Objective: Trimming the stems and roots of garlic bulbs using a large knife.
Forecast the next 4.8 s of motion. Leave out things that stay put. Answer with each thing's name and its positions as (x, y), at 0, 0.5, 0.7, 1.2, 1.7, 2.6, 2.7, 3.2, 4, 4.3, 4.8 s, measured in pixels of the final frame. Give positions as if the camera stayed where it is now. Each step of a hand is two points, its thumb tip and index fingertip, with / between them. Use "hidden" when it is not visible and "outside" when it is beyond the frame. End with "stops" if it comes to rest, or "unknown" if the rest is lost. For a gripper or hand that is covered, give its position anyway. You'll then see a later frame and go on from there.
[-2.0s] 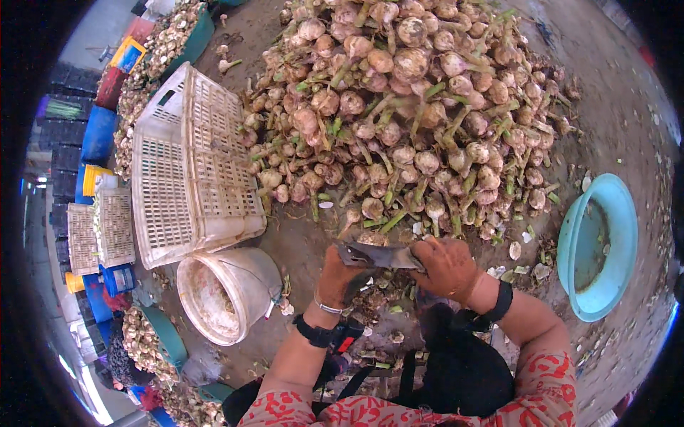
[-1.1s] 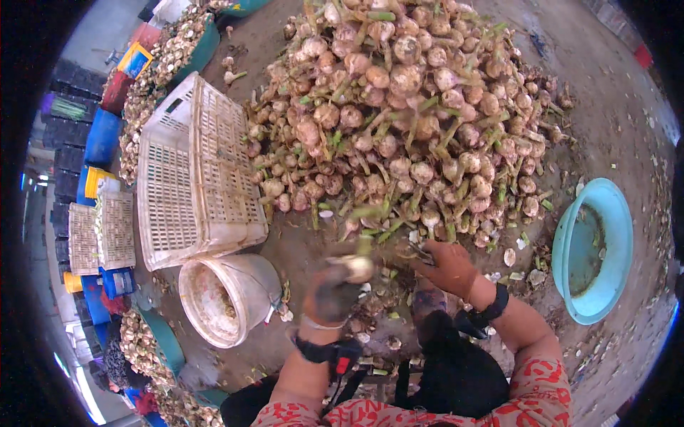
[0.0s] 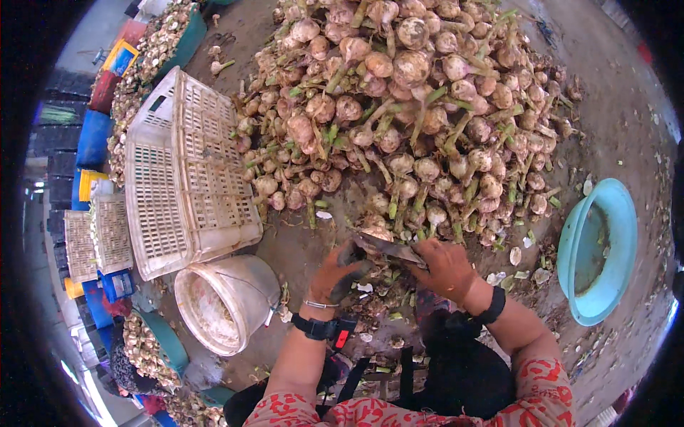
large cleaver knife: (389, 249) (404, 266) (413, 218) (416, 252) (427, 224) (443, 219) (441, 212) (404, 266) (435, 204) (412, 234) (441, 207)
garlic bulb: (373, 234) (422, 345) (392, 304) (342, 281) hidden hidden hidden hidden hidden hidden hidden
garlic bulb: hidden hidden hidden hidden hidden (369, 224) (380, 234) (384, 260) (410, 284) (393, 273) (163, 221)
left hand: (367, 267)/(367, 245) (423, 369)/(422, 315) (401, 331)/(382, 275) (321, 292)/(338, 271) (375, 273)/(369, 252) (380, 226)/(359, 219) (391, 243)/(372, 222) (394, 277)/(381, 243) (411, 304)/(404, 254) (392, 281)/(388, 259) (340, 222)/(336, 201)
right hand: (410, 267)/(417, 247) (422, 279)/(425, 260) (409, 265)/(404, 250) (412, 270)/(417, 252) (426, 262)/(430, 251) (437, 257)/(438, 244) (434, 251)/(436, 236) (411, 286)/(417, 264) (427, 289)/(421, 258) (413, 275)/(415, 256) (441, 245)/(446, 234)

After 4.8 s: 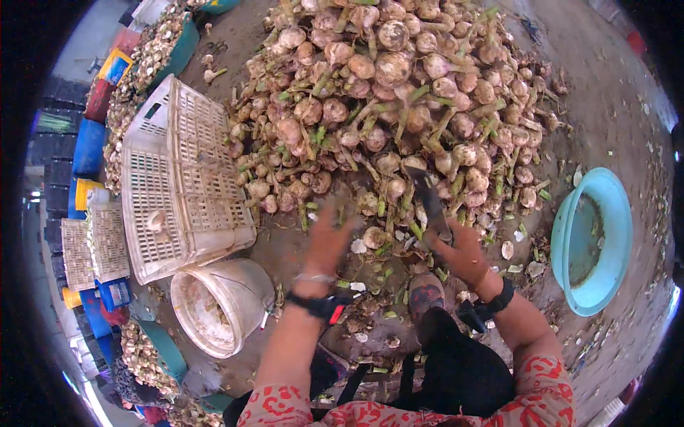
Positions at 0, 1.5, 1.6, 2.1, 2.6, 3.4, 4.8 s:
large cleaver knife: (429, 201) (391, 262) (394, 256) (428, 194) (451, 224) (425, 213) (383, 275)
garlic bulb: hidden (368, 284) (410, 359) (382, 275) (254, 258) hidden hidden
garlic bulb: (375, 237) (375, 237) (375, 237) (375, 237) (375, 237) hidden (376, 258)
left hand: (330, 219)/(326, 200) (383, 305)/(372, 276) (401, 355)/(404, 308) (381, 281)/(366, 246) (252, 258)/(243, 238) (387, 238)/(380, 223) (391, 284)/(376, 251)
right hand: (430, 238)/(435, 228) (407, 280)/(406, 257) (402, 280)/(407, 260) (408, 268)/(401, 248) (440, 252)/(452, 244) (424, 254)/(428, 239) (417, 290)/(421, 268)

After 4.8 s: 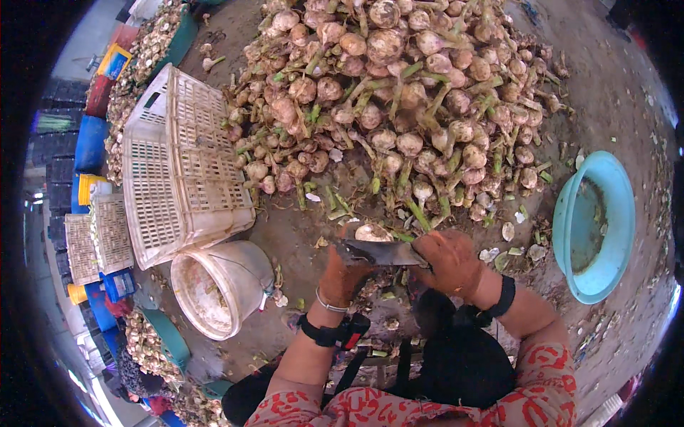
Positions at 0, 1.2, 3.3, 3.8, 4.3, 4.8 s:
large cleaver knife: (381, 253) (436, 178) (438, 172) (408, 207) (395, 231) (375, 266)
garlic bulb: hidden hidden (396, 172) (399, 203) (420, 280) (377, 233)
left hand: (388, 263)/(373, 229) (372, 194)/(354, 174) (352, 187)/(344, 170) (377, 217)/(378, 206) (403, 293)/(404, 240) (387, 261)/(360, 214)
right hand: (414, 270)/(419, 247) (433, 215)/(440, 206) (430, 210)/(435, 199) (423, 228)/(431, 210) (423, 245)/(426, 229) (420, 277)/(415, 243)

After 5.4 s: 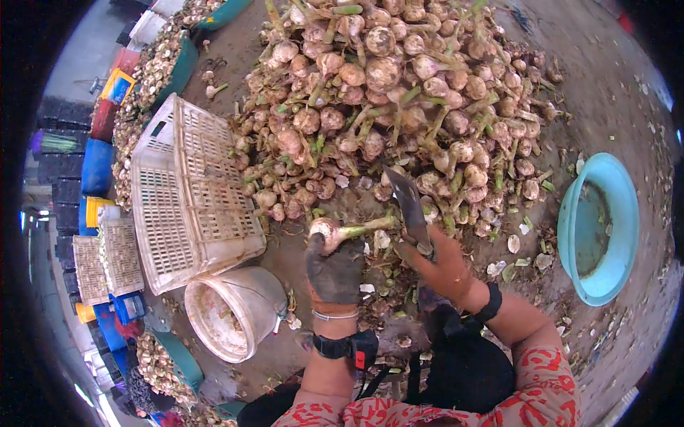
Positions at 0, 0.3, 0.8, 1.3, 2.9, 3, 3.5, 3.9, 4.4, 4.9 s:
large cleaver knife: (409, 206) (420, 206) (443, 215) (443, 212) (446, 194) (437, 198) (445, 199) (423, 199) (420, 187) (401, 258)
garlic bulb: (325, 234) (218, 238) hidden hidden hidden hidden hidden hidden hidden hidden
garlic bulb: (414, 222) (414, 222) (414, 222) (419, 225) (409, 262) (405, 259) (168, 244) hidden hidden hidden
left hand: (321, 237)/(332, 224) (233, 245)/(254, 214) (410, 238)/(394, 223) (415, 237)/(401, 230) (404, 275)/(381, 236) (401, 268)/(379, 234) (300, 232)/(306, 203) (351, 206)/(346, 202) (403, 261)/(387, 227) (401, 278)/(392, 252)
right hand: (405, 251)/(411, 232) (417, 240)/(423, 226) (440, 242)/(446, 230) (439, 238)/(445, 227) (427, 256)/(422, 238) (428, 249)/(422, 234) (447, 235)/(452, 223) (421, 235)/(423, 222) (416, 237)/(413, 221) (429, 274)/(431, 252)

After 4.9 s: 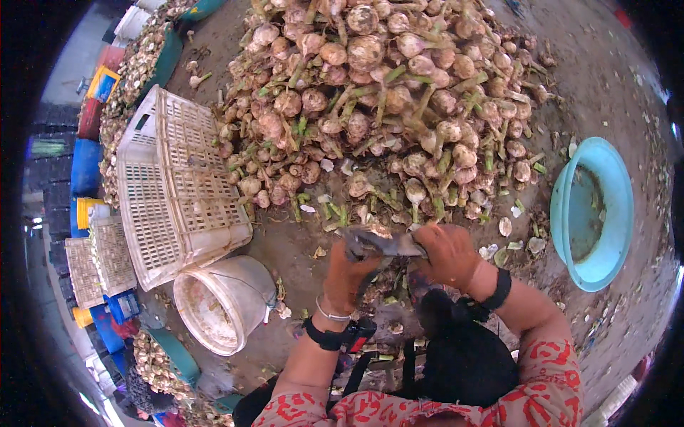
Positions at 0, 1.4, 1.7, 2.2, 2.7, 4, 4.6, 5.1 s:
large cleaver knife: (385, 244) (412, 185) (372, 228) (379, 234) (383, 182) (379, 160) (357, 249) (397, 167)
garlic bulb: (358, 185) (367, 189) (361, 212) (393, 314) (357, 251) hidden hidden hidden
garlic bulb: hidden hidden hidden hidden hidden (355, 217) (336, 245) (374, 248)
left hand: (385, 265)/(375, 238) (373, 203)/(356, 183) (365, 236)/(361, 215) (402, 331)/(383, 261) (366, 262)/(360, 235) (370, 236)/(339, 201) (352, 262)/(342, 238) (377, 273)/(353, 222)
right hand: (415, 260)/(416, 237) (410, 214)/(418, 203) (407, 244)/(407, 220) (410, 248)/(412, 236) (378, 241)/(373, 220) (377, 224)/(370, 205) (387, 256)/(385, 236) (397, 241)/(386, 219)

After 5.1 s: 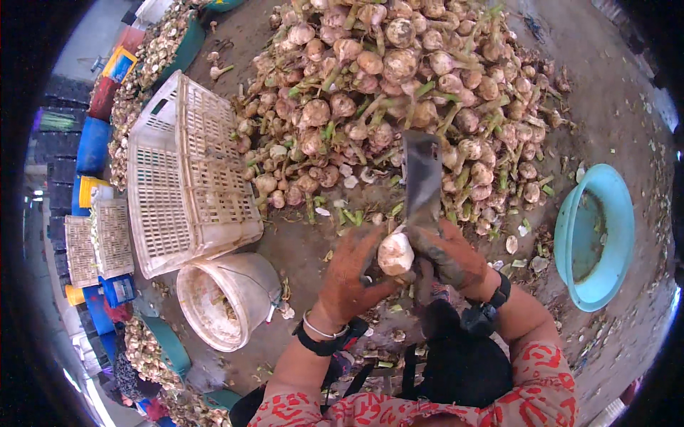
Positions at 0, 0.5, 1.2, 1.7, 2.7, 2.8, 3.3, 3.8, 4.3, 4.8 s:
large cleaver knife: (422, 178) (407, 179) (410, 193) (399, 212) hidden hidden (372, 215) (398, 208) (418, 202) (415, 193)
garlic bulb: (395, 254) (382, 250) (149, 240) hidden hidden hidden hidden hidden hidden hidden
garlic bulb: hidden hidden hidden (337, 212) (422, 331) (385, 288) (364, 255) hidden hidden hidden
left hand: (395, 279)/(378, 227) (394, 268)/(363, 223) (249, 219)/(260, 203) (339, 224)/(319, 199) (402, 343)/(392, 292) (369, 297)/(365, 271) (367, 254)/(365, 236) (185, 219)/(171, 208) (288, 169)/(272, 152) (255, 177)/(266, 174)
right hand: (417, 249)/(407, 227) (395, 245)/(395, 226) (411, 228)/(416, 220) (391, 231)/(398, 217) (391, 262)/(400, 252) (388, 242)/(393, 229) (377, 243)/(377, 225) (407, 231)/(410, 212) (418, 231)/(421, 224) (418, 223)/(420, 216)

